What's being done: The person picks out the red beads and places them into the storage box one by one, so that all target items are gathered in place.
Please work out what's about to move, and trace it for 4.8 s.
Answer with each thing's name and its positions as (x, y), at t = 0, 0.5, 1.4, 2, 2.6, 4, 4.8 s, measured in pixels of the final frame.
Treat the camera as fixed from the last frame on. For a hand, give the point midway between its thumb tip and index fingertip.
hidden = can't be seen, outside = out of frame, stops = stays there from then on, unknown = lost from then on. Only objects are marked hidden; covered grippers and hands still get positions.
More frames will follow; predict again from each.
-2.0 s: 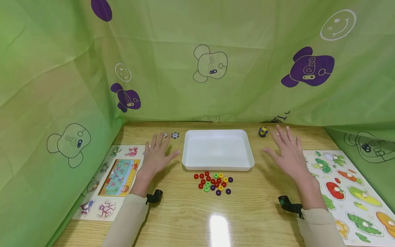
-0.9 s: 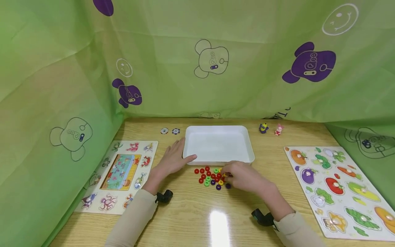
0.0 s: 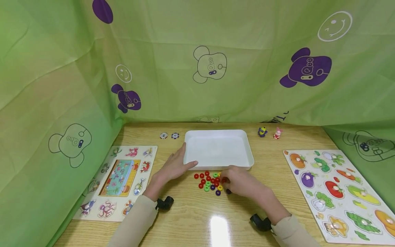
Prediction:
red bead: (224, 180) (229, 159) (230, 141) stops
red bead: (217, 180) (217, 180) (217, 180) (217, 180) (216, 179) (229, 149) hidden
right hand: (226, 185) (230, 162) (234, 142) (226, 148) (219, 180) (232, 151) (228, 151)

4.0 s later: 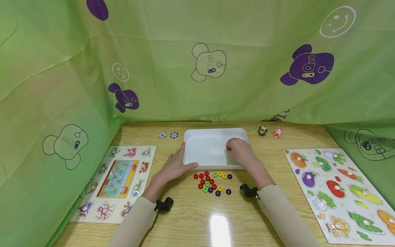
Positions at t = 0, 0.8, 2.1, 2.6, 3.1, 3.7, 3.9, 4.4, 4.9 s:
red bead: (214, 187) (214, 187) (218, 173) (230, 153) stops
red bead: (212, 181) (212, 181) (212, 181) (212, 181) (212, 181) (213, 175) (213, 174) (214, 169) (224, 153)
right hand: (232, 151) (228, 151) (219, 178) (233, 157) (228, 154) (215, 182) (215, 184) (216, 174) (228, 156)

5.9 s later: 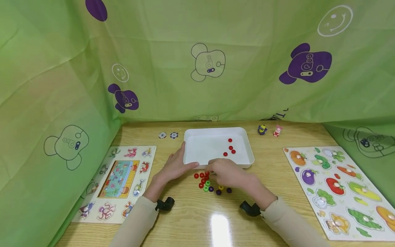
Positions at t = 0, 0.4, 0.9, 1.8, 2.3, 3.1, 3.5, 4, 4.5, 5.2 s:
red bead: (206, 177) (209, 170) (213, 161) (223, 148) (224, 150) stops
red bead: (207, 173) (207, 173) (207, 173) (207, 173) (207, 173) hidden hidden (219, 157) (232, 152) (233, 156)
right hand: (212, 177) (211, 179) (215, 165) (227, 150) (219, 160) (210, 179) (210, 181) (221, 162) (234, 155) (212, 170)

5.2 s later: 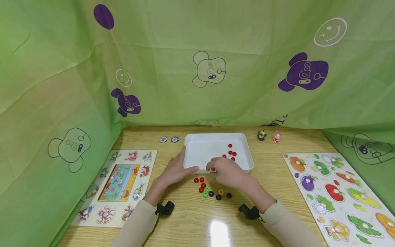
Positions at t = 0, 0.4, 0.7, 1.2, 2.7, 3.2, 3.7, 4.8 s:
red bead: (202, 180) (202, 180) (204, 176) (208, 170) (220, 155) stops
red bead: (201, 190) (201, 190) (201, 190) (201, 190) (201, 190) (200, 194) (201, 190) (213, 164)
right hand: (212, 174) (204, 181) (205, 184) (211, 174) (210, 173) (202, 192) (202, 186) (217, 168)

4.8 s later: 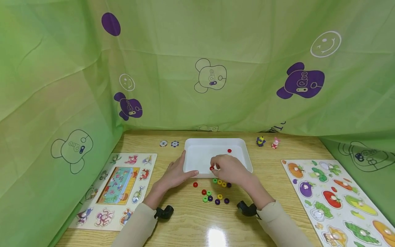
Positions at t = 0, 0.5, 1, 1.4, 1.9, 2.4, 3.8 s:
red bead: (212, 168) (219, 164) stops
red bead: (204, 192) (204, 192) (204, 192) (204, 192) (202, 193) (204, 185) (213, 163)
green bead: (205, 200) (205, 200) (205, 200) (205, 200) (198, 204) stops
right hand: (216, 172) (225, 166) (220, 165) (208, 185) (206, 197) (205, 189) (214, 166)

